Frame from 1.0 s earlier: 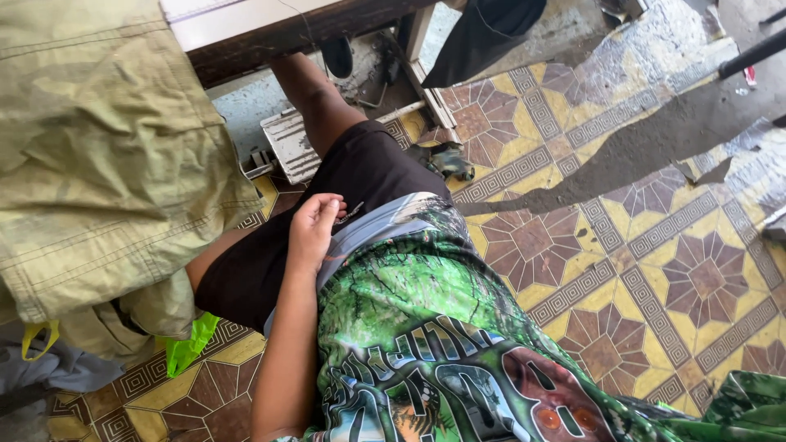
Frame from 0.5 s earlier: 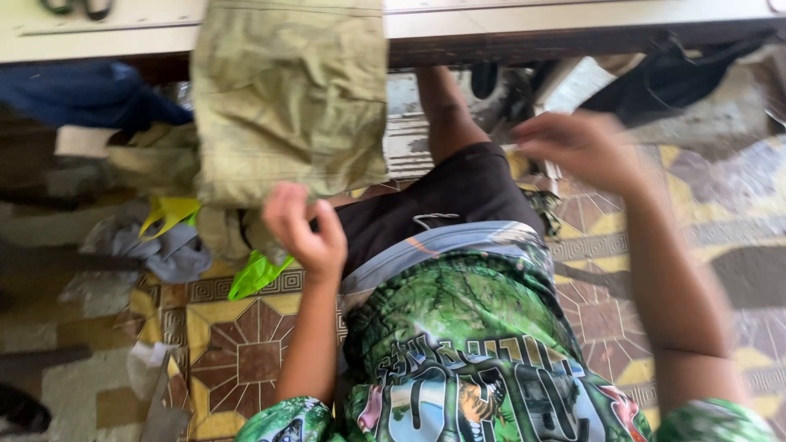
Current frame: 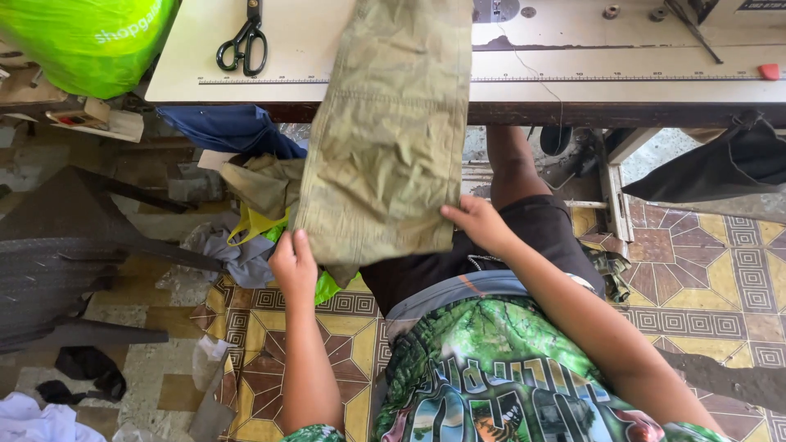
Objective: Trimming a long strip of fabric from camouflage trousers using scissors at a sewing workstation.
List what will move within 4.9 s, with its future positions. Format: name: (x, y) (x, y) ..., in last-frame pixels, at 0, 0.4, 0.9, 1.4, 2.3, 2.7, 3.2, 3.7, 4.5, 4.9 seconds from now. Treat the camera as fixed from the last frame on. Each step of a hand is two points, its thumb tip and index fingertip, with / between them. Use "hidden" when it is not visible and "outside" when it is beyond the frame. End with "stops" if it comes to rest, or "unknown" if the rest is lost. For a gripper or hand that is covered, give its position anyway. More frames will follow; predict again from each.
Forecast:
olive camouflage trousers: (383, 141) (394, 164) (373, 149) (306, 175) (343, 194) (341, 198) (339, 199) stops
left hand: (300, 230)/(302, 248) (333, 242)/(321, 249) (267, 248)/(279, 250) (121, 69)/(144, 38) (405, 280)/(382, 257) (407, 285)/(386, 263) (416, 291)/(397, 269) (416, 284)/(408, 281) (424, 283)/(414, 296) (405, 277)/(407, 298)
right hand: (440, 206)/(439, 208) (448, 209)/(449, 212) (478, 136)/(469, 109) (380, 282)/(361, 265) (420, 264)/(418, 269) (434, 263)/(418, 266) (433, 263)/(426, 265) (422, 271)/(417, 267) (417, 279)/(419, 276) (417, 267)/(415, 274)

